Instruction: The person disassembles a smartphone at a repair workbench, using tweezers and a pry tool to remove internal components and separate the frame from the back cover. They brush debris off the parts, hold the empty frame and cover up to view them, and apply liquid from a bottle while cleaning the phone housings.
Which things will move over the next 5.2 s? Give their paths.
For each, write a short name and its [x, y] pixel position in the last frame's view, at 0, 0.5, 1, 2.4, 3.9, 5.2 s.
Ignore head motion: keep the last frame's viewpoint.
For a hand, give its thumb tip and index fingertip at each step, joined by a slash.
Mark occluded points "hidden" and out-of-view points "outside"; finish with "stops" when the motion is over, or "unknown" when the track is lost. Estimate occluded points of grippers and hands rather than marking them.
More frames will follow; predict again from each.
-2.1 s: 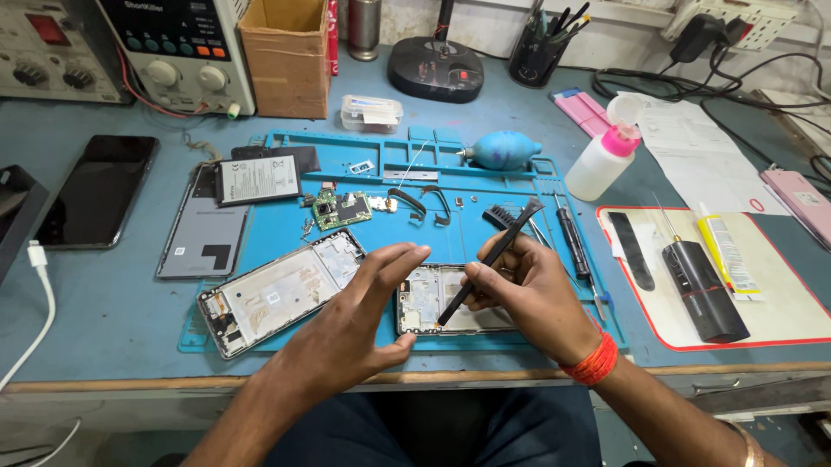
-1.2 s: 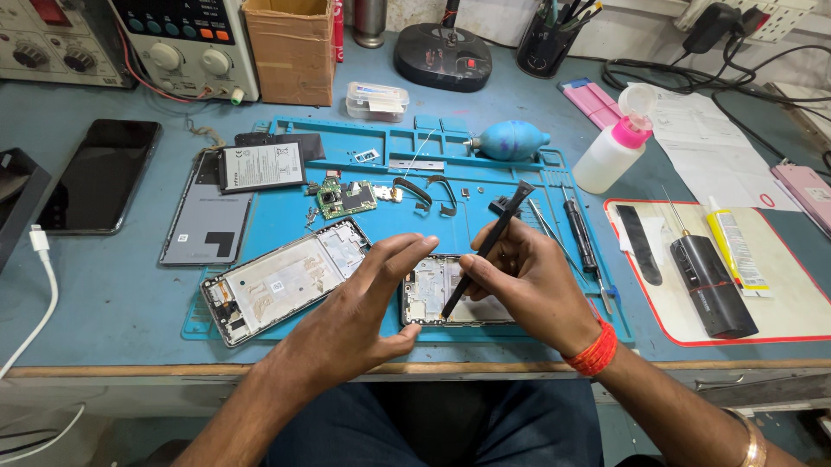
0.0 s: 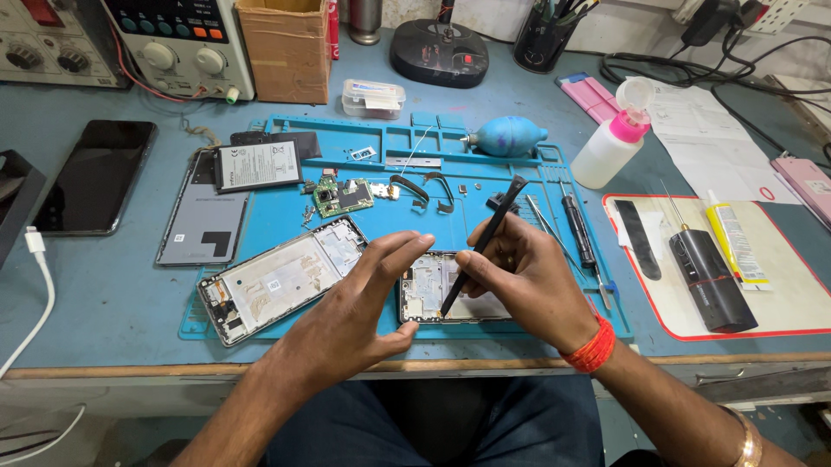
black plastic pry tool: [483, 245] [483, 244] [488, 241] [727, 82] [484, 238] [493, 243]
right hand: [464, 257]/[469, 248] [463, 255]/[469, 248] [473, 254]/[473, 240] [702, 74]/[717, 76] [471, 252]/[471, 238] [476, 258]/[478, 245]

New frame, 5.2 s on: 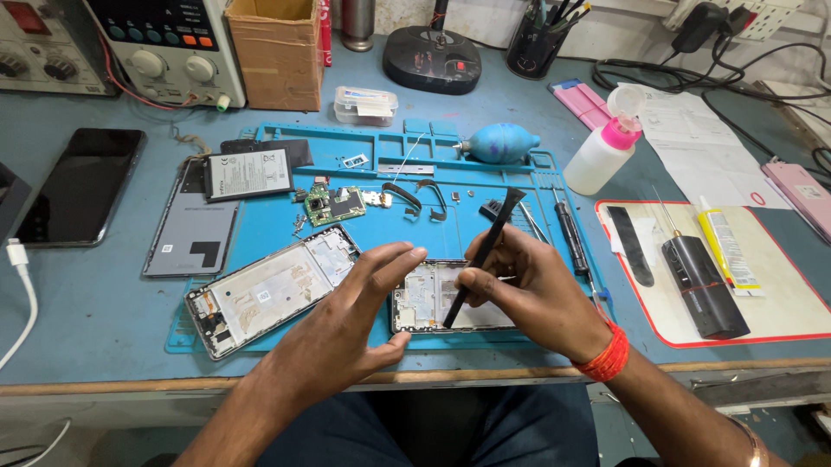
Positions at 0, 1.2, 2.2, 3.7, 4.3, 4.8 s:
black plastic pry tool: [483, 257] [671, 132] [499, 273] [535, 273] [538, 272] [609, 239]
right hand: [466, 273]/[468, 259] [669, 115]/[659, 125] [483, 280]/[485, 275] [515, 284]/[519, 273] [516, 284]/[521, 271] [595, 240]/[607, 221]

